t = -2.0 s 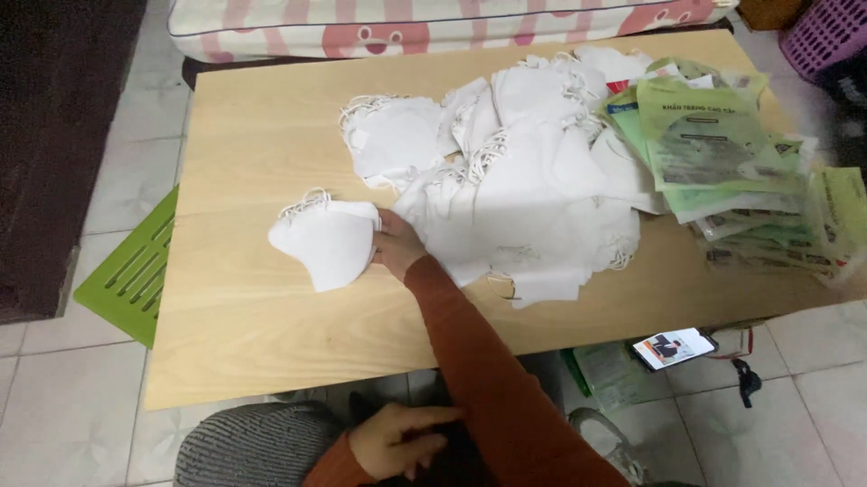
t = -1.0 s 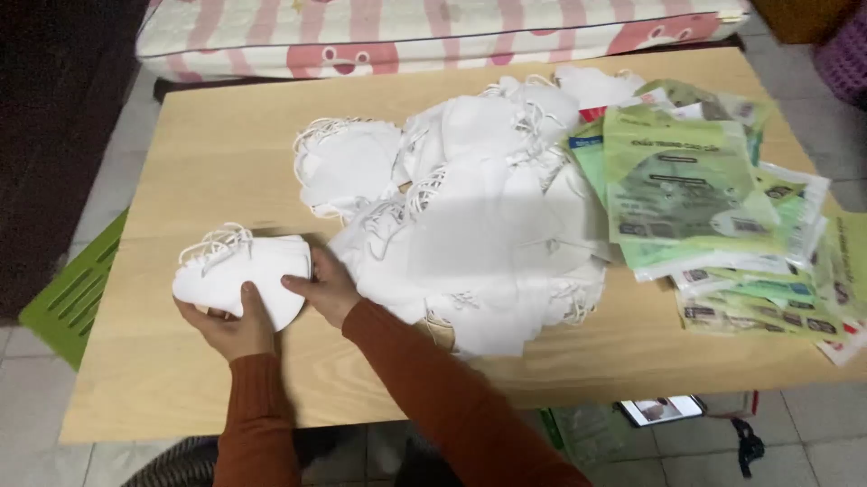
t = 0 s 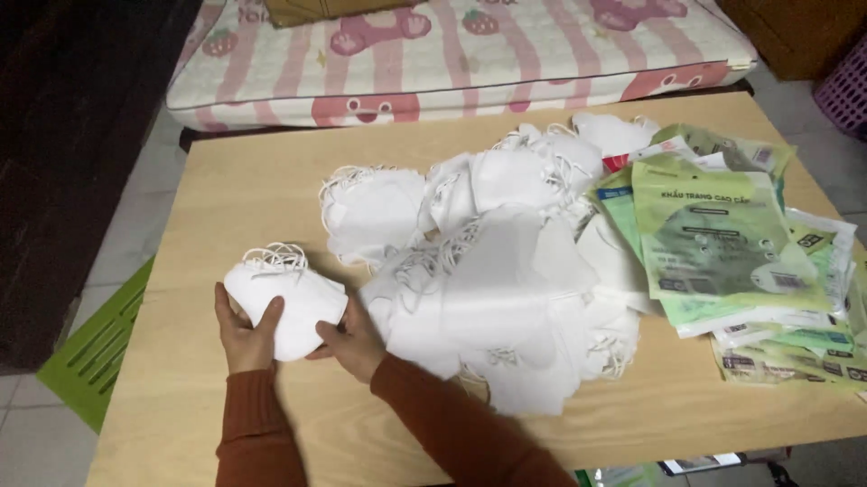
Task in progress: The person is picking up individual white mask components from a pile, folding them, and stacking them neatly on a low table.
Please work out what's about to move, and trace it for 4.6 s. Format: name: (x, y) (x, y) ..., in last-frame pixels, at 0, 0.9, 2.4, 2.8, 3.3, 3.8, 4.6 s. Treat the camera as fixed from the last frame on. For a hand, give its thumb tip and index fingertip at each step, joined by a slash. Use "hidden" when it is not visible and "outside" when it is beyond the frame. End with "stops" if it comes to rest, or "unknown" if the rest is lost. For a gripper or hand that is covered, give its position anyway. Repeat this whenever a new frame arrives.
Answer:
stack of white masks: (287, 303) (298, 298) (291, 308) (261, 302) (255, 299) (173, 336) (364, 266)
yellow-green plastic mask pouch: (715, 233) (715, 233) (715, 233) (715, 233) (700, 222) (386, 286) (278, 371)
left hand: (279, 295)/(219, 284) (304, 296)/(297, 286) (311, 325)/(293, 286) (284, 320)/(278, 299) (278, 311)/(276, 293) (199, 348)/(183, 299) (345, 335)/(328, 324)
right hand: (319, 322)/(329, 288) (331, 320)/(340, 286) (315, 330)/(322, 289) (373, 321)/(366, 304) (669, 281)/(664, 270) (320, 329)/(320, 316) (374, 276)/(386, 263)

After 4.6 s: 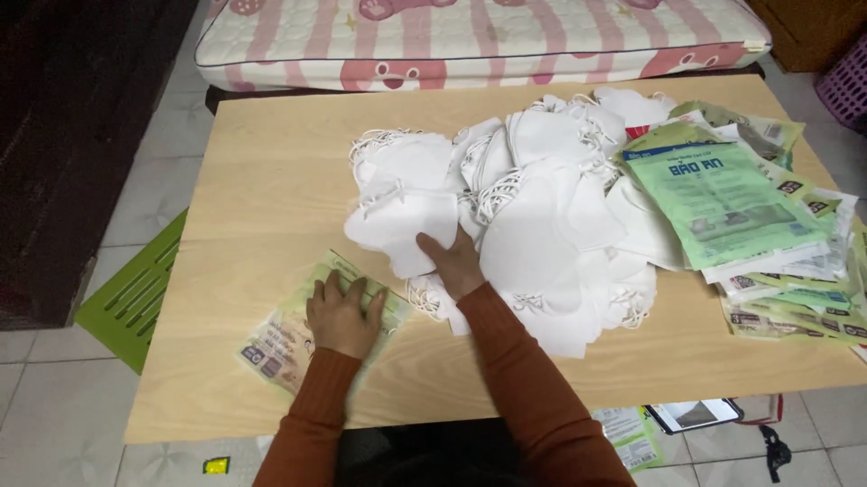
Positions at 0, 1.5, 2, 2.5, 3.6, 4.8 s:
stack of white masks: (404, 226) (363, 300) (369, 297) hidden hidden hidden
yellow-green plastic mask pouch: (320, 325) (288, 304) (316, 287) (350, 295) (324, 236) (330, 271)
left hand: (383, 294)/(364, 285) (329, 288)/(323, 281) (367, 287)/(362, 278) (388, 300)/(382, 298) (344, 276)/(331, 254) (276, 278)/(262, 250)
right hand: (416, 235)/(424, 225) (375, 291)/(377, 267) (368, 319)/(353, 292) (377, 332)/(377, 328) (392, 262)/(408, 253) (368, 318)/(388, 244)

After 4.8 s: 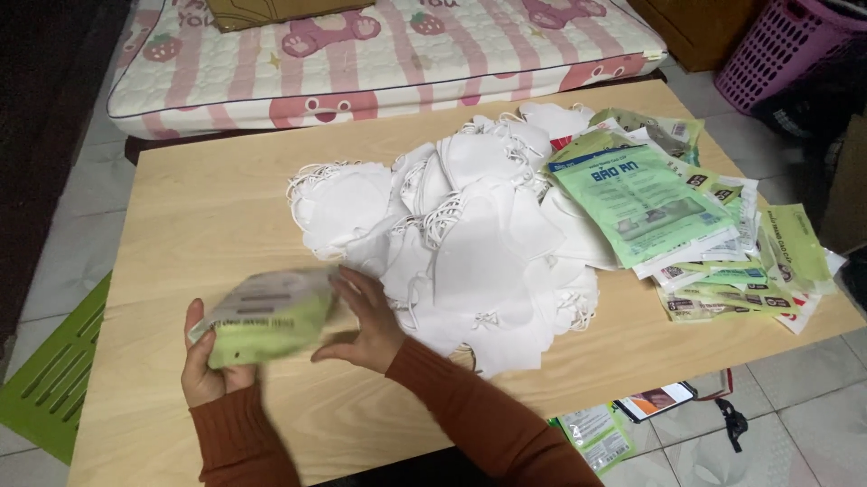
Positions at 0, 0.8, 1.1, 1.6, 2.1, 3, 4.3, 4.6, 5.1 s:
yellow-green plastic mask pouch: (271, 318) (265, 286) (251, 292) (256, 277) (213, 300) (210, 300) (207, 310) stops
small pile of white masks: (343, 206) (343, 206) (343, 206) (343, 206) (343, 206) (326, 190) (477, 195) (483, 199) (483, 199)
stack of white masks: hidden hidden hidden hidden hidden hidden hidden (497, 231) (370, 353)
left hand: (212, 333)/(195, 304) (219, 320)/(188, 315) (231, 312)/(216, 295) (260, 310)/(240, 294) (231, 311)/(210, 300) (281, 309)/(265, 296) (262, 307)/(263, 305) (321, 320)/(317, 308) (343, 346)/(350, 328)
right hand: (318, 360)/(329, 281) (288, 270)/(301, 267) (276, 287)/(282, 249) (265, 305)/(266, 272) (252, 286)/(245, 276) (324, 200)/(360, 154) (501, 229)/(548, 179) (496, 240)/(516, 226) (475, 274)/(478, 262)

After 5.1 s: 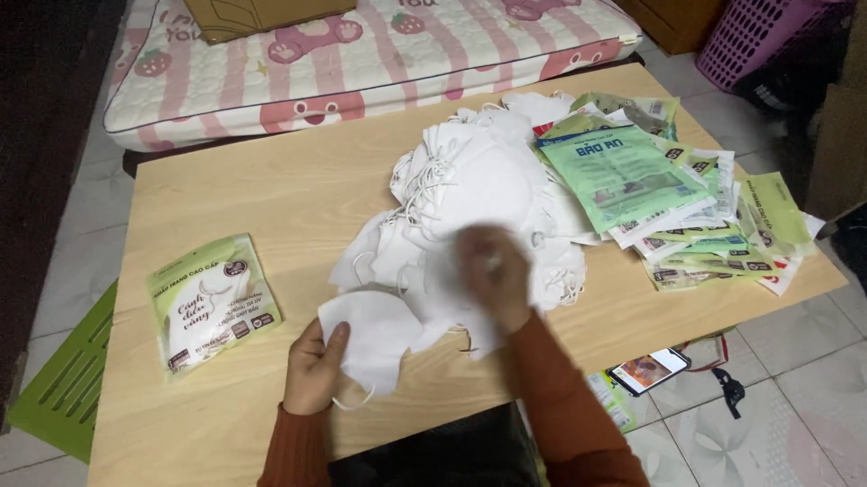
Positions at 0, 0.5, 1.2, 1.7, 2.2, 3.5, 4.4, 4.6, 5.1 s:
stack of white masks: (371, 335) (372, 335) (363, 322) (357, 325) (355, 325) (357, 332) (341, 322) (338, 327) (317, 322)
left hand: (345, 330)/(351, 313) (343, 322)/(343, 299) (339, 298)/(309, 263) (328, 307)/(328, 290) (305, 307)/(330, 295) (314, 302)/(331, 294) (301, 304)/(306, 299) (308, 303)/(303, 288) (289, 315)/(274, 295)
right hand: (466, 252)/(468, 240) (514, 193)/(521, 178) (503, 188)/(525, 173) (512, 189)/(525, 171) (389, 288)/(391, 276) (375, 292)/(375, 269) (377, 277)/(383, 272) (364, 288)/(371, 280) (427, 338)/(417, 285)

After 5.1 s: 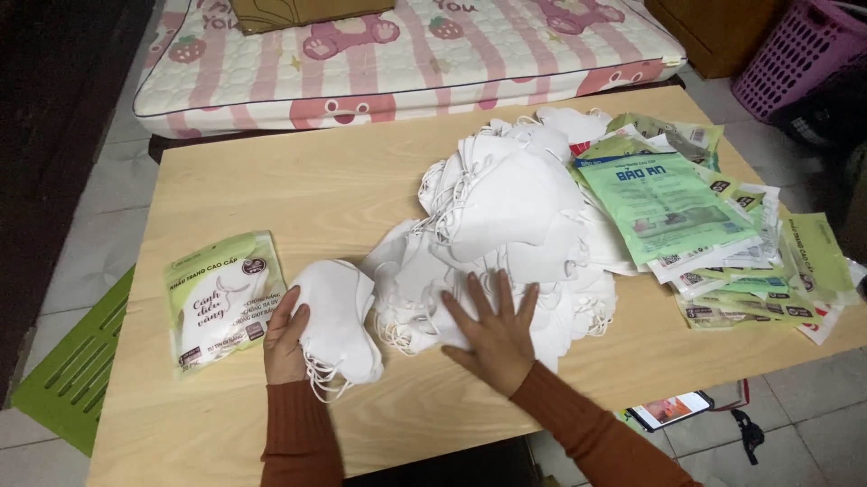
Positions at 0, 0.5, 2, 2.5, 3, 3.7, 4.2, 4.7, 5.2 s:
stack of white masks: (335, 321) (337, 320) (355, 325) (358, 321) (361, 322) (366, 324) (352, 334) (365, 335) (368, 330)
large heap of white masks: (499, 264) (499, 236) (488, 236) stops
left hand: (308, 311)/(295, 289) (306, 309)/(297, 290) (327, 309)/(323, 291) (328, 305)/(325, 288) (326, 298)/(332, 287) (329, 299)/(335, 292) (328, 300)/(332, 299) (345, 306)/(328, 277) (340, 305)/(340, 291)
right hand: (445, 347)/(441, 293) (461, 308)/(453, 260) unknown

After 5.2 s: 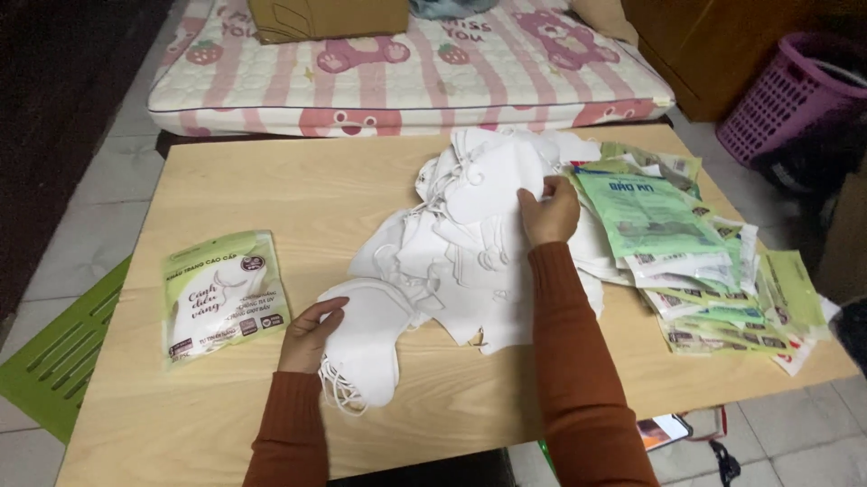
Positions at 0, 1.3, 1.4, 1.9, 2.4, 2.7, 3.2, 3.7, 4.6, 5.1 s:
left hand: (338, 312)/(339, 297) (329, 310)/(336, 302) (330, 309)/(340, 301) (324, 303)/(335, 307) (328, 306)/(342, 305) (329, 307)/(345, 305) (317, 305)/(328, 300) (332, 310)/(338, 308) (330, 309)/(327, 290) (329, 309)/(317, 285)
right hand: (522, 193)/(545, 182) (397, 297)/(396, 293) (397, 300)/(395, 296) (436, 272)/(437, 268) (397, 291)/(398, 289) (396, 292)/(396, 291) (401, 301)/(403, 298) (389, 308)/(391, 292) (425, 282)/(426, 279) (391, 305)/(381, 289)

